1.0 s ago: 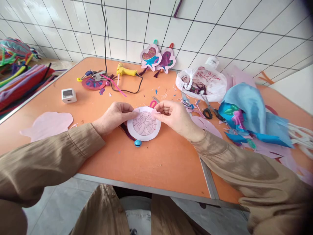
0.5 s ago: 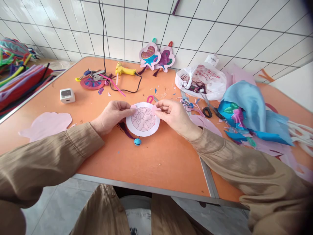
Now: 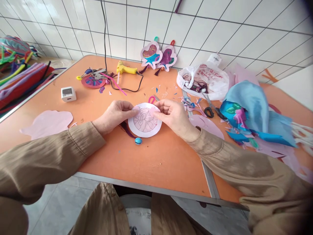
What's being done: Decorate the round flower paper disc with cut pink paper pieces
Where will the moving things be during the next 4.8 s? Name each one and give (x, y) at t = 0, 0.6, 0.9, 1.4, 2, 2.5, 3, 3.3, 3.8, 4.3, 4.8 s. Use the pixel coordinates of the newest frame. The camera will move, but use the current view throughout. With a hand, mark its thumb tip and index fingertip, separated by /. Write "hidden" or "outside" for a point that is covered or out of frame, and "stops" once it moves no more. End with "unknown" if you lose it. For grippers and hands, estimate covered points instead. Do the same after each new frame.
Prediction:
round flower paper disc with bell and tassel: (145, 120) (143, 123) (142, 124) (141, 124) (140, 122) stops
small pink paper petal: (153, 112) (148, 111) (147, 111) (149, 111) (156, 108) (153, 111) (152, 112) (152, 110) (166, 94) (166, 90) (171, 87)
small pink paper petal: (136, 109) (138, 110) (137, 110) (137, 109) (133, 109) (131, 107) (129, 104) (129, 105) (140, 98) (152, 91) (164, 90)
left hand: (141, 112)/(133, 117) (142, 112)/(132, 118) (142, 113)/(130, 118) (142, 111)/(131, 118) (139, 112)/(137, 112) (133, 109)/(131, 112) (132, 107)/(133, 104) (132, 108)/(132, 107) (136, 103)/(133, 106) (161, 86)/(159, 91) (166, 91)/(159, 95)
right hand: (148, 113)/(153, 109) (143, 111)/(154, 118) (145, 111)/(159, 119) (148, 110)/(160, 119) (154, 107)/(155, 111) (153, 111)/(156, 113) (150, 111)/(150, 111) (152, 108)/(155, 112) (164, 90)/(169, 97) (165, 87)/(167, 91) (168, 80)/(171, 91)

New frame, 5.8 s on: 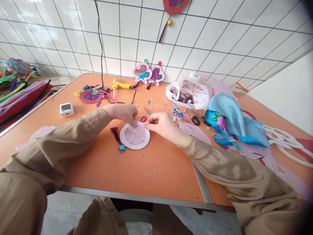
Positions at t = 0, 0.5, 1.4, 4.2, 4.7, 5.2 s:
round flower paper disc with bell and tassel: (135, 135) (144, 120) (150, 105) (148, 96) (146, 96) (151, 95)
small pink paper petal: (144, 124) (163, 99) (153, 90) (152, 80) (151, 80) (155, 82)
left hand: (136, 128)/(131, 121) (149, 111)/(136, 113) (163, 97)/(145, 100) (158, 82)/(144, 92) (152, 85)/(141, 91) (130, 79)/(132, 85)
right hand: (143, 125)/(147, 127) (157, 101)/(163, 103) (156, 90)/(146, 86) (150, 78)/(163, 89) (143, 79)/(160, 89) (157, 83)/(163, 88)

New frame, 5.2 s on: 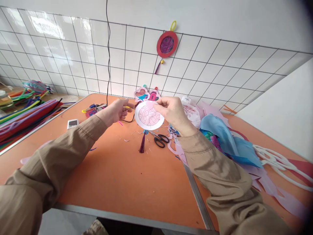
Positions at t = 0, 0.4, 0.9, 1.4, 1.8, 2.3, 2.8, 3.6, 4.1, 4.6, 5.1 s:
round flower paper disc with bell and tassel: (149, 116) (153, 113) (153, 111) (148, 110) (144, 111) (144, 111) (144, 111) (145, 111) stops
small pink paper petal: hidden (135, 108) (144, 103) (143, 99) (142, 100) (140, 99) (139, 99) (141, 99) stops
left hand: (133, 102)/(133, 106) (136, 111)/(138, 105) (146, 106)/(142, 104) (145, 100)/(140, 103) (145, 101)/(138, 104) (143, 100)/(137, 103) (142, 101)/(140, 93) (145, 101)/(142, 100) (144, 102)/(142, 100) (144, 103)/(138, 104) (145, 104)/(143, 104)
right hand: (154, 106)/(159, 111) (157, 105)/(161, 109) (158, 102)/(166, 107) (154, 101)/(161, 108) (150, 101)/(156, 109) (151, 103)/(155, 110) (151, 102)/(155, 110) (154, 101)/(156, 109) (154, 100)/(155, 108) (154, 101)/(156, 108) (154, 101)/(154, 106)

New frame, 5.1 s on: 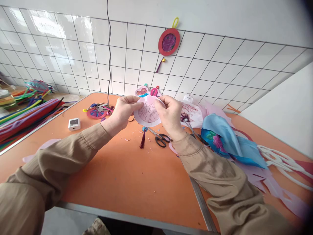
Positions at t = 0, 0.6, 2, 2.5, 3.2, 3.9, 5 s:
small pink paper petal: (151, 101) (152, 100) (151, 103) (151, 104) (160, 96) (166, 95) (159, 105)
left hand: (147, 103)/(144, 103) (147, 103)/(145, 103) (145, 107)/(140, 105) (146, 109)/(143, 109) (141, 104)/(140, 104) (140, 99)/(136, 101) (143, 103)/(142, 105)
right hand: (155, 100)/(156, 106) (153, 99)/(158, 107) (150, 102)/(159, 109) (149, 103)/(154, 108) (162, 99)/(164, 100) (167, 94)/(171, 95) (157, 105)/(155, 91)

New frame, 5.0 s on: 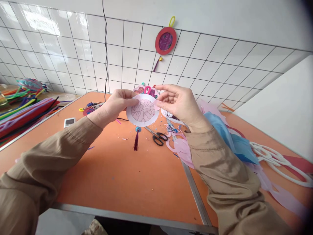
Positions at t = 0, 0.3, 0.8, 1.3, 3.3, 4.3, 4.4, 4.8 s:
small pink paper petal: (156, 104) (154, 105) (152, 106) (149, 105) (150, 104) (153, 104) stops
small pink paper petal: hidden hidden hidden (141, 100) hidden (132, 86) (133, 86) (140, 95)
right hand: (154, 103)/(152, 90) (154, 104)/(151, 90) (155, 106)/(148, 89) (151, 106)/(147, 87) (149, 101)/(147, 80) (150, 102)/(153, 85) stops

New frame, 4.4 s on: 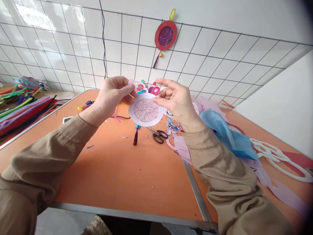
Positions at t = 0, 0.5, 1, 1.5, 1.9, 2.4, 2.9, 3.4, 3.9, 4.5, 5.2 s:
small pink paper petal: (132, 83) (139, 92) (137, 93) (134, 92) (137, 94) (136, 97) (143, 99) stops
left hand: (138, 86)/(132, 92) (142, 95)/(137, 99) (143, 97)/(139, 96) (137, 95)/(137, 95) (140, 96)/(137, 98) (140, 98)/(139, 95) (144, 100)/(137, 99) (145, 103)/(140, 102) (146, 102)/(139, 102) (145, 102)/(141, 98) (146, 102)/(144, 98)

